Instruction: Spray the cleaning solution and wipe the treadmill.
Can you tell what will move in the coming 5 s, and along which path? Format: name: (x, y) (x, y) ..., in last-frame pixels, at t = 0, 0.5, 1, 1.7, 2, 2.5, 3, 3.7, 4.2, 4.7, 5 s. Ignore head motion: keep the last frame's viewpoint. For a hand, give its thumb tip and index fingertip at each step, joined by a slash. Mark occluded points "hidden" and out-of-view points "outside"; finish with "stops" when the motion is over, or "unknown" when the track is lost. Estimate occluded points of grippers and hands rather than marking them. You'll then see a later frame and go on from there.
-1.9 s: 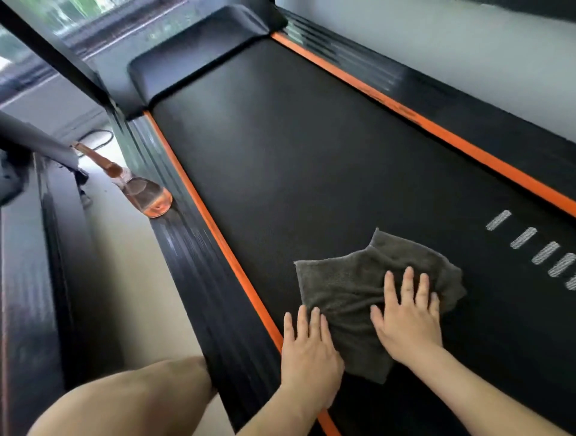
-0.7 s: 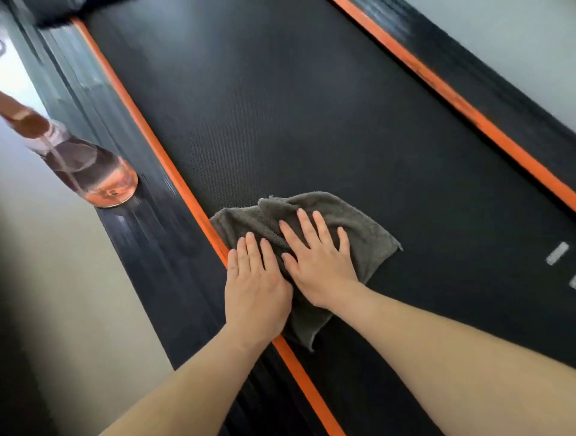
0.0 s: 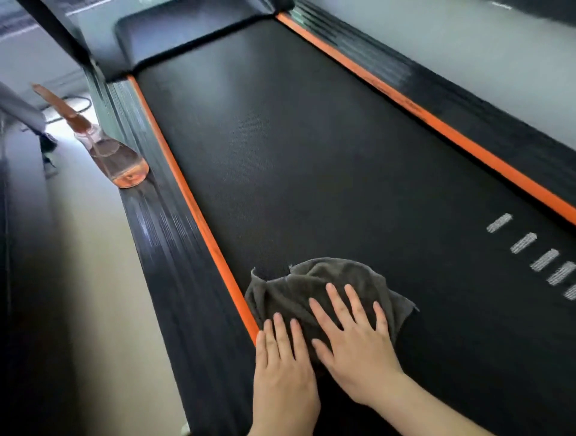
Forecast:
dark gray cleaning cloth: (328, 304) (309, 272) (343, 320) (372, 358) (323, 298) (409, 329) (410, 326) (481, 295) (415, 279) (481, 272) (516, 284)
left hand: (300, 368)/(284, 346) (279, 311)/(258, 272) (313, 377)/(295, 332) (336, 380)/(320, 332) (289, 317)/(274, 279) (379, 356)/(366, 323) (324, 284)/(321, 285) (459, 329)/(454, 283) (376, 267)/(379, 234) (478, 255)/(468, 214) (528, 292)/(526, 249)
right hand: (317, 344)/(320, 315) (278, 278)/(284, 244) (323, 353)/(328, 314) (345, 366)/(347, 330) (298, 294)/(297, 262) (417, 326)/(422, 293) (399, 274)/(400, 246) (499, 265)/(510, 243) (420, 269)/(430, 243) (526, 270)/(551, 250) (562, 282)/outside

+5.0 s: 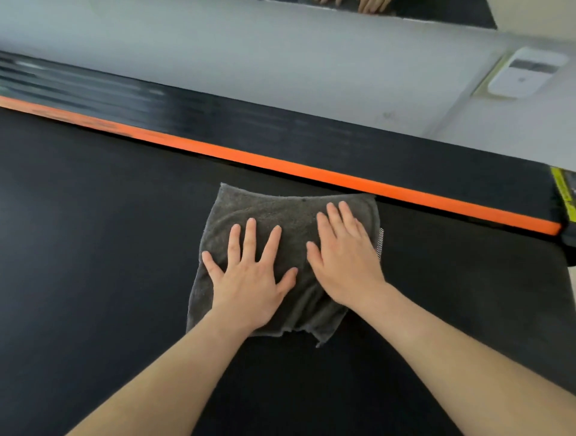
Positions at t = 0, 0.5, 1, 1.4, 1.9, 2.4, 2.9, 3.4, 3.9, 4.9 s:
dark gray cleaning cloth: (286, 263) (304, 255) (321, 253) (291, 249) (469, 325) (437, 286) (495, 341) (364, 350) (365, 385) outside
left hand: (295, 266)/(276, 223) (326, 234)/(311, 203) (321, 237)/(305, 205) (280, 248)/(259, 216) (452, 338)/(435, 290) (417, 318)/(406, 271) (423, 333)/(419, 289) (315, 398)/(293, 349) (301, 397)/(291, 346) outside
right hand: (312, 239)/(327, 205) (330, 230)/(334, 202) (314, 222)/(341, 195) (280, 231)/(282, 203) (470, 295)/(481, 265) (441, 260)/(441, 230) (466, 314)/(484, 289) (361, 342)/(355, 301) (333, 365)/(344, 328) outside

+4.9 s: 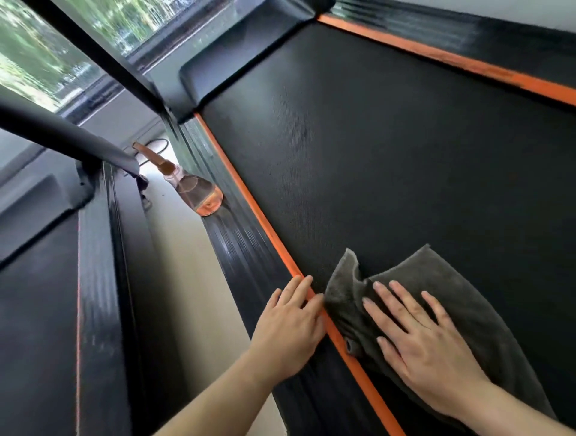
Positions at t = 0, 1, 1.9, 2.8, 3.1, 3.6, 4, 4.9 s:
dark gray cleaning cloth: (428, 333) (307, 216) (307, 216) (307, 216) (314, 227) (269, 177) (268, 104) (339, 226)
clear orange spray bottle: (189, 186) (223, 194) (325, 348) (214, 197) (201, 200) (198, 195) stops
left hand: (323, 319)/(323, 307) (250, 220)/(243, 204) (331, 399)/(338, 336) (228, 205)/(215, 192) (208, 198)/(194, 187) (256, 156)/(282, 123) (212, 62)/(217, 60) (315, 204)/(292, 190)
right hand: (381, 330)/(370, 300) (214, 215)/(240, 158) (293, 255)/(307, 285) (267, 200)/(303, 189) (321, 221)/(350, 198) (269, 163)/(249, 150) (275, 52)/(284, 51) (332, 209)/(334, 186)

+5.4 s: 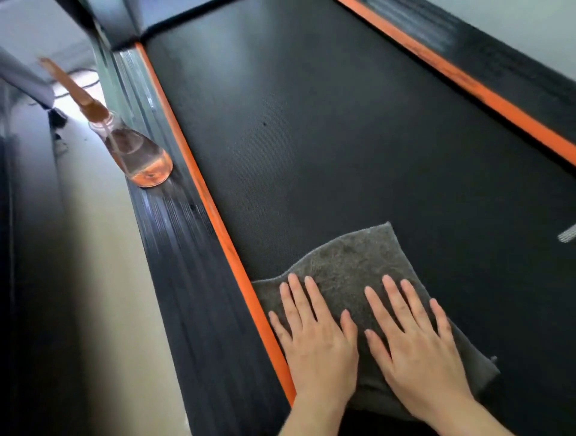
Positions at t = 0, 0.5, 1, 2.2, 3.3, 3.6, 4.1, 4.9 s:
dark gray cleaning cloth: (369, 319) (324, 287) (414, 401) outside outside (431, 408) outside outside
left hand: (345, 320)/(311, 291) (307, 253)/(275, 230) (406, 407)/(369, 355) outside outside (426, 395)/(403, 339) outside outside
right hand: (371, 329)/(373, 294) (319, 258)/(322, 231) outside/(430, 386) outside outside (449, 404)/(460, 361) outside/(457, 428) outside

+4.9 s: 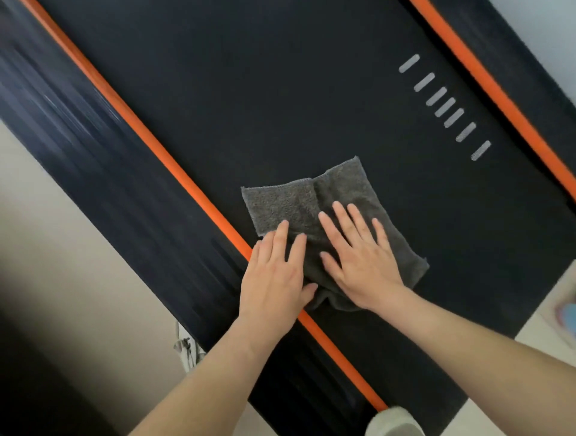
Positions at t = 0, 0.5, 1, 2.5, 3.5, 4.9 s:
dark gray cleaning cloth: (331, 234) (348, 254) (379, 308) (372, 300) (372, 306) (457, 301)
left hand: (312, 290)/(298, 236) (323, 309)/(302, 240) (354, 349)/(339, 307) (337, 308)/(313, 270) (365, 382)/(353, 366) (464, 307)/(449, 273)
right hand: (322, 252)/(323, 213) (330, 286)/(315, 251) (354, 339)/(352, 292) (340, 326)/(334, 279) (425, 334)/(434, 290) (468, 302)/(461, 269)

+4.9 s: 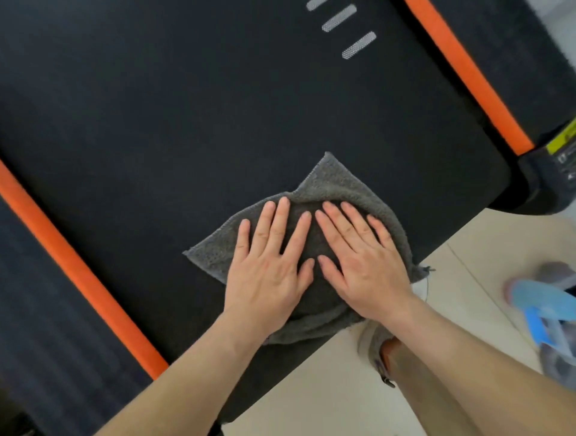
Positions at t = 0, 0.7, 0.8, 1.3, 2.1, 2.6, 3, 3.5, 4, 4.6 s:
dark gray cleaning cloth: (311, 252) (319, 235) (318, 235) (458, 182) (279, 303) (239, 350) (176, 269) (298, 221) (352, 179) (333, 209)
left hand: (312, 259)/(304, 215) (289, 252)/(275, 208) (302, 248)/(286, 203) (464, 212)/(457, 169) (263, 339)/(260, 282) (151, 316)/(166, 312) (138, 255)/(129, 219) (276, 214)/(274, 168) (331, 204)/(327, 161) (256, 251)/(279, 225)
right hand: (326, 254)/(327, 212) (309, 250)/(312, 209) (331, 241)/(329, 200) (488, 199)/(502, 180) (308, 289)/(355, 302) (238, 350)/(297, 351) (126, 325)/(136, 277) (296, 237)/(323, 203) (360, 204)/(370, 170) (294, 289)/(307, 237)

